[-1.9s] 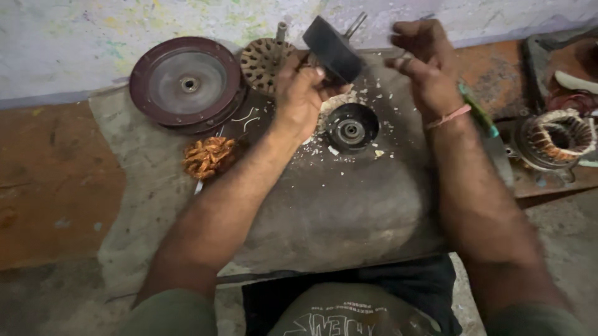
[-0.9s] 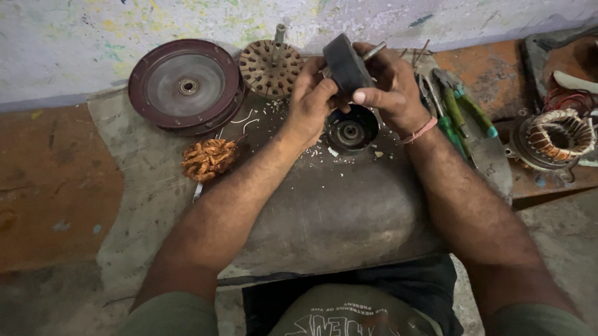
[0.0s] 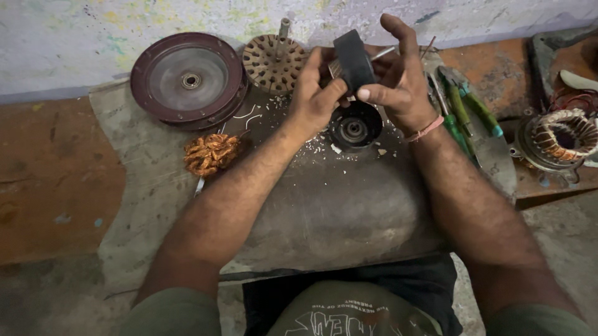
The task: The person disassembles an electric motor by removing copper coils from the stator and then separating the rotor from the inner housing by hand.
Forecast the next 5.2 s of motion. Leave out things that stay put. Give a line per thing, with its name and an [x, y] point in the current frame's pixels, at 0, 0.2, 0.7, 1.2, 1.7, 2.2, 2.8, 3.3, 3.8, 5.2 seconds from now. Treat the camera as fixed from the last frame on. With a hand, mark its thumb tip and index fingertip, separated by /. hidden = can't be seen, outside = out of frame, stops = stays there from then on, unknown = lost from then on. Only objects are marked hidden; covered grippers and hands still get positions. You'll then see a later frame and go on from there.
black motor housing half with rotor and shaft: [353, 63] [354, 62] [354, 63] [357, 63] [363, 60] [364, 59] [364, 60] [363, 63] [364, 68] [413, 55]
left hand: [342, 84]/[342, 57] [342, 84]/[341, 56] [345, 87]/[341, 57] [334, 71]/[346, 75] [360, 94]/[343, 59] [356, 88]/[345, 60] [338, 65]/[347, 71] [344, 91]/[344, 46] [344, 93]/[348, 49] [342, 111]/[328, 107]
right hand: [362, 96]/[386, 19] [361, 95]/[385, 20] [364, 93]/[387, 24] [372, 93]/[388, 24] [384, 84]/[398, 24] [381, 88]/[387, 23] [386, 88]/[370, 38] [377, 83]/[368, 53] [369, 104]/[375, 31] [442, 49]/[420, 36]

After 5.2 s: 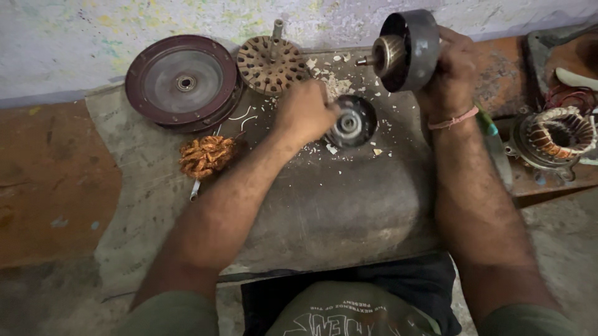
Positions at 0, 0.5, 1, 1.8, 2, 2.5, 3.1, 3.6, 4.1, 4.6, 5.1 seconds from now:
black motor housing half with rotor and shaft: [407, 52] [377, 50] [368, 50] [366, 51] [372, 51] [371, 64] [371, 63] [389, 55] [381, 57] stops
black motor end cover: [350, 121] [322, 49] [330, 49] [327, 41] [333, 42] [336, 69] [336, 68] [349, 61] [341, 64] stops
left hand: [338, 110]/[324, 106] [318, 65]/[309, 51] [334, 72]/[315, 59] [339, 74]/[313, 56] [343, 78]/[321, 59] [343, 113]/[326, 31] [343, 109]/[327, 25] [317, 74]/[303, 6] [354, 112]/[327, 22] [353, 114]/[327, 29] [355, 111]/[325, 29]
right hand: [436, 46]/[414, 33] [405, 43]/[407, 63] [396, 43]/[397, 67] [388, 54]/[389, 67] [395, 51]/[391, 71] [404, 48]/[394, 74] [403, 47]/[396, 73] [412, 49]/[393, 54] [409, 39]/[391, 59] stops

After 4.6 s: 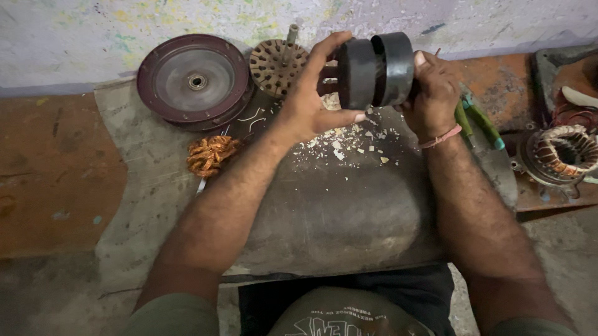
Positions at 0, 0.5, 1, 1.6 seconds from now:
black motor housing half with rotor and shaft: [393, 69] [393, 69] [392, 70] [405, 63]
black motor end cover: [358, 74] [358, 74] [357, 75] [332, 60]
left hand: [365, 122]/[345, 38] [366, 119]/[342, 39] [364, 122]/[341, 38] [304, 61]/[340, 50]
right hand: [422, 52]/[405, 71] [422, 53]/[406, 73] [422, 55]/[408, 74] [435, 59]/[413, 64]

